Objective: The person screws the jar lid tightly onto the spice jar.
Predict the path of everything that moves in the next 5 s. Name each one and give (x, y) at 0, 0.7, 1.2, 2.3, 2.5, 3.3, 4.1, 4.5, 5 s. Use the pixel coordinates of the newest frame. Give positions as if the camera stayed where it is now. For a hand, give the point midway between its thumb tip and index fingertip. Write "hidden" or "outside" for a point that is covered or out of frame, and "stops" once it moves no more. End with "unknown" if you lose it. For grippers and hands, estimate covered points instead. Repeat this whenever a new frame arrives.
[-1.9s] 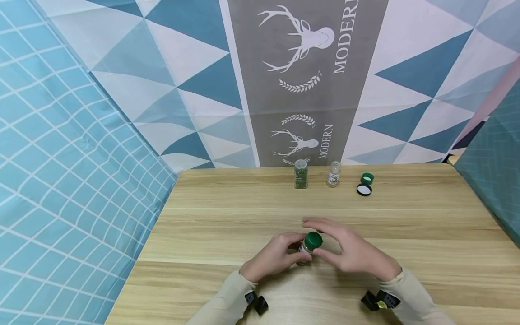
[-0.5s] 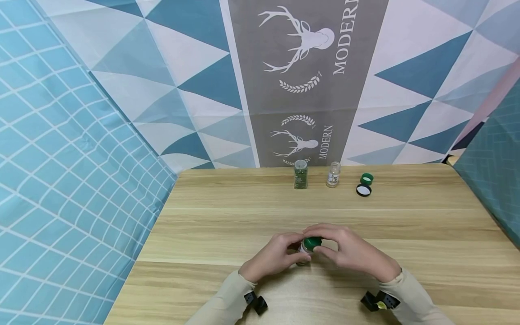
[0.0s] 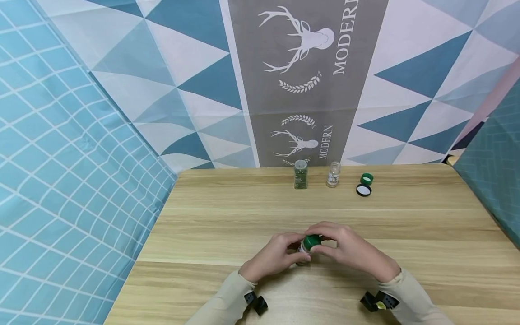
small clear spice jar with green lid: (309, 246) (309, 246) (308, 246) (307, 245) (307, 246) (300, 239) (289, 228) (284, 222) (280, 216)
left hand: (310, 252) (309, 252) (309, 253) (306, 251) (306, 252) (301, 247) (288, 237) (283, 231) (278, 225)
right hand: (304, 244) (304, 245) (301, 247) (299, 246) (298, 247) (294, 238) (281, 230) (277, 224) (272, 217)

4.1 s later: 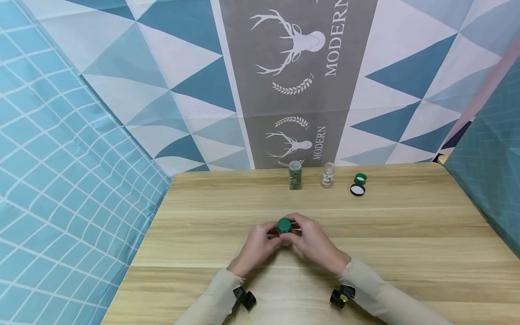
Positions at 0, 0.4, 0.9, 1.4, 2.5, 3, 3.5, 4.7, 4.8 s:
small clear spice jar with green lid: (284, 228) (279, 223) (275, 217) (271, 211) (265, 199) (264, 196) (262, 193) (258, 187) (258, 187)
left hand: (284, 238) (278, 232) (273, 226) (270, 217) (263, 204) (261, 202) (259, 199) (256, 194) (256, 193)
right hand: (276, 231) (272, 225) (267, 219) (263, 211) (258, 198) (257, 197) (255, 191) (252, 187) (253, 187)

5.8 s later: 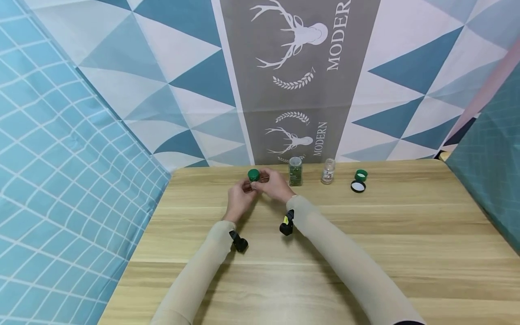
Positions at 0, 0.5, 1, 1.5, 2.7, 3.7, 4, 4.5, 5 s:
left hand: (252, 185) (250, 183) (242, 189) (240, 197) (281, 203) (282, 183) (285, 179) stops
right hand: (249, 179) (249, 179) (256, 184) (271, 201) (298, 179) (290, 160) (290, 160) stops

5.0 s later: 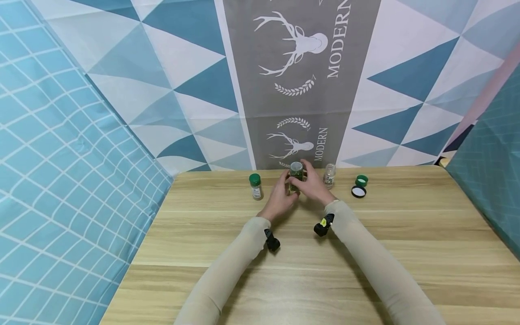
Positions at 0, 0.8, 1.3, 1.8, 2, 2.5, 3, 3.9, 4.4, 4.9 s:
glass jar of green herbs: (296, 177) (296, 182) (293, 189) (293, 197) (293, 200) (294, 209) (296, 217) (297, 226) (297, 231) (297, 235)
left hand: (290, 181) (290, 184) (292, 190) (292, 200) (292, 204) (294, 214) (297, 223) (297, 233) (297, 239) (297, 244)
right hand: (292, 168) (293, 176) (292, 185) (289, 194) (290, 196) (290, 205) (291, 214) (294, 227) (294, 232) (294, 236)

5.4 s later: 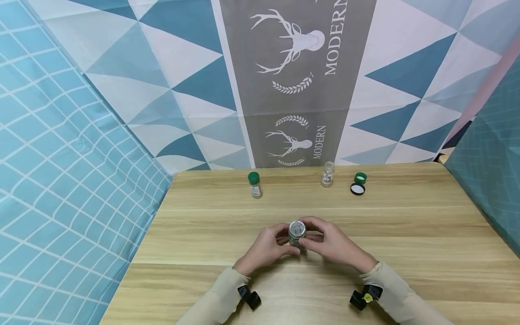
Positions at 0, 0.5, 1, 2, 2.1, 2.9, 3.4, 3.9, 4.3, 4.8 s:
right hand: (293, 234) (292, 236) (293, 237) (323, 209) (332, 202) (398, 166) (390, 171) (370, 181) (359, 187) (353, 189)

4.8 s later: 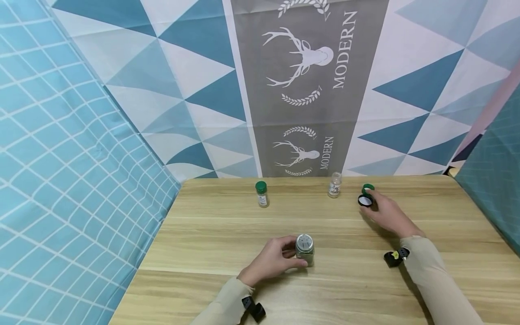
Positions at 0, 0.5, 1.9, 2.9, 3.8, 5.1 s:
black jar lid with white liner: (365, 200) (365, 202) (363, 211) (355, 216) (347, 219) (333, 229)
right hand: (361, 200) (358, 201) (359, 210) (351, 216) (341, 220) (328, 231)

